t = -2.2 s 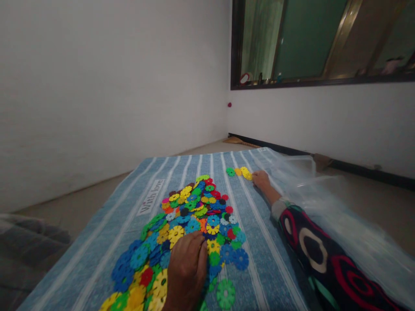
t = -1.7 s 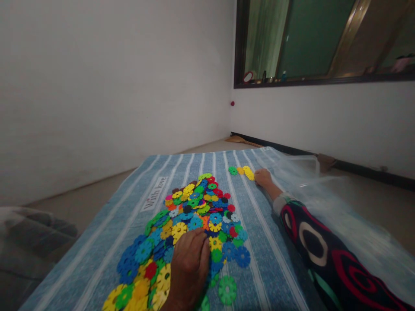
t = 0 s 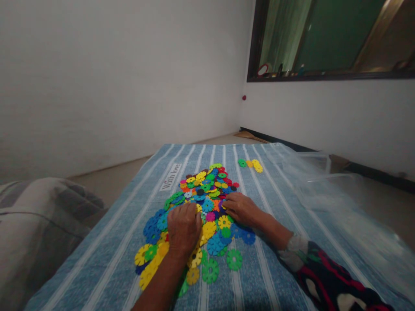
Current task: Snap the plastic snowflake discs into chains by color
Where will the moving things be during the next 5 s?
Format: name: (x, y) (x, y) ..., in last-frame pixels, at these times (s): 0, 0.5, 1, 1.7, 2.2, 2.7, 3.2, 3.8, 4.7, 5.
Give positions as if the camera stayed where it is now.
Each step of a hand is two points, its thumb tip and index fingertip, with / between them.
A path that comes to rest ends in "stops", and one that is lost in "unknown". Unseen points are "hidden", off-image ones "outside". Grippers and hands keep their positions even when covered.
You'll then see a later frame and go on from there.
yellow snowflake disc: (224, 206) (229, 196) (262, 172) (259, 169) (256, 166) (257, 166) (259, 169) stops
yellow snowflake disc: (198, 209) (200, 210) (202, 209) (203, 205) (204, 206) (205, 206) (205, 207) (212, 213) (231, 197) (261, 171)
left hand: (197, 212)/(196, 213) (197, 211)/(199, 204) (202, 210)/(202, 207) (203, 211)/(202, 208) (203, 213)/(202, 208) (203, 212)/(203, 208) (203, 212)/(203, 208) (211, 211)/(209, 207) (215, 214)/(215, 214) (214, 215)/(215, 217)
right hand: (225, 211)/(225, 211) (228, 197)/(228, 201) (265, 172)/(262, 169) (260, 170)/(261, 163) (254, 169)/(259, 165) (253, 169)/(259, 163) (258, 173)/(261, 166) (225, 208)/(222, 210) (236, 198)/(235, 197) (264, 173)/(263, 172)

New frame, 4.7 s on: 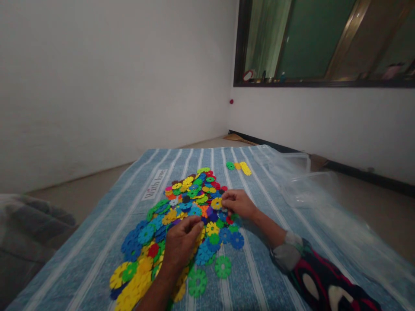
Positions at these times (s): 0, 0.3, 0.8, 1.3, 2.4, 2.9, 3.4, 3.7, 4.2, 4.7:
yellow snowflake disc: (217, 204) (248, 174) stops
yellow snowflake disc: (198, 236) (198, 236) (198, 236) (198, 236) (198, 236) (203, 230) (210, 226) (246, 176) stops
right hand: (224, 203)/(224, 203) (252, 176)/(251, 175) (253, 176)/(250, 173) (248, 177)/(250, 172) (243, 186)/(240, 184) (207, 230)/(205, 231) (214, 221)/(216, 221) (249, 178)/(249, 180) (254, 176)/(251, 177) (253, 175)/(252, 176)

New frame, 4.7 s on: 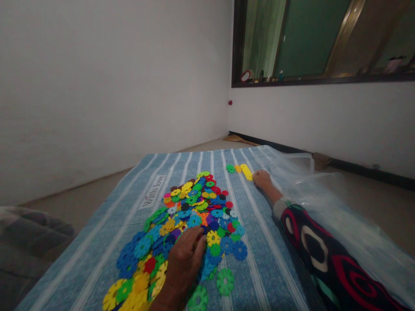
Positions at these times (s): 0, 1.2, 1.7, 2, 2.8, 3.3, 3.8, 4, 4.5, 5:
yellow snowflake disc: (213, 238) (213, 238) (213, 238) (213, 238) (213, 238) (213, 238) (213, 238) (216, 241) (216, 241) (247, 185)
left hand: (204, 238)/(206, 234) (207, 239)/(209, 235) (213, 242)/(212, 240) (213, 240)/(213, 239) (214, 239)/(212, 240) (213, 240)/(211, 245) (211, 242)/(212, 247) (213, 242)/(213, 246) (211, 237)/(211, 243) (218, 240)/(217, 237)
right hand: (254, 178)/(253, 178) (253, 185)/(254, 176) (250, 195)/(247, 190) (240, 203)/(234, 202) (230, 216)/(224, 217) (226, 222)/(221, 224) (219, 242)/(215, 236) (219, 243)/(215, 236) (218, 237)/(214, 235) (250, 184)/(247, 185)

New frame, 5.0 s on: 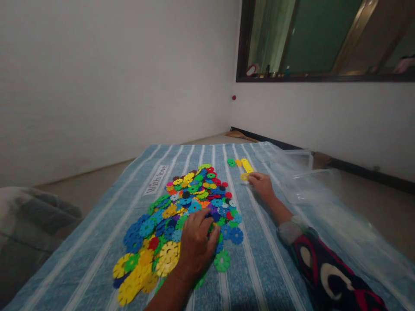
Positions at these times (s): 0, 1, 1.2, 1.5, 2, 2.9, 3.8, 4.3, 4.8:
yellow snowflake disc: hidden (215, 233) (215, 233) (215, 233) (215, 233) (214, 232) (251, 172) stops
left hand: (216, 225)/(215, 223) (216, 232)/(213, 230) (219, 238)/(213, 233) (216, 238)/(212, 237) (203, 232)/(207, 233) (210, 223)/(211, 228) (209, 226)/(209, 231) stops
right hand: (249, 177)/(245, 178) (256, 175)/(254, 170) (255, 179)/(252, 175) (236, 200)/(232, 200) (218, 242)/(215, 232) (213, 232)/(216, 231) (253, 169)/(252, 170) (254, 172)/(252, 170) (250, 177)/(255, 177)

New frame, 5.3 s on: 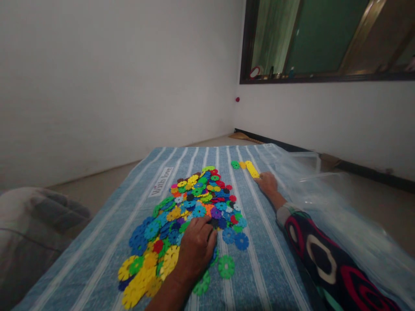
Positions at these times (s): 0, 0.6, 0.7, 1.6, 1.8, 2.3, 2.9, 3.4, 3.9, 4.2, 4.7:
small amber snowflake disc: hidden hidden hidden hidden hidden hidden (237, 215) (234, 209) (245, 180) (243, 166) (240, 165)
right hand: (255, 179)/(259, 178) (241, 193)/(239, 190) (232, 203)/(230, 198) (238, 204)/(234, 203) (235, 209)/(232, 209) (236, 220)/(234, 216) (238, 217)/(239, 220) (235, 205)/(234, 211) (247, 178)/(244, 182) (247, 165)/(246, 168) (245, 167)/(244, 168)

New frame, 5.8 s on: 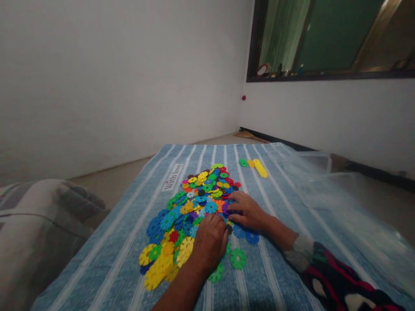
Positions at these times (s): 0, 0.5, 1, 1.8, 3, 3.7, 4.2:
small yellow snowflake disc: hidden (229, 222) (229, 222) (230, 220) hidden (249, 164) (251, 164)
right hand: (228, 216)/(226, 211) (232, 220)/(228, 218) (230, 226)/(230, 221) (231, 225)/(228, 221) (238, 195)/(238, 196) (253, 163)/(250, 164) (253, 164)/(250, 163)

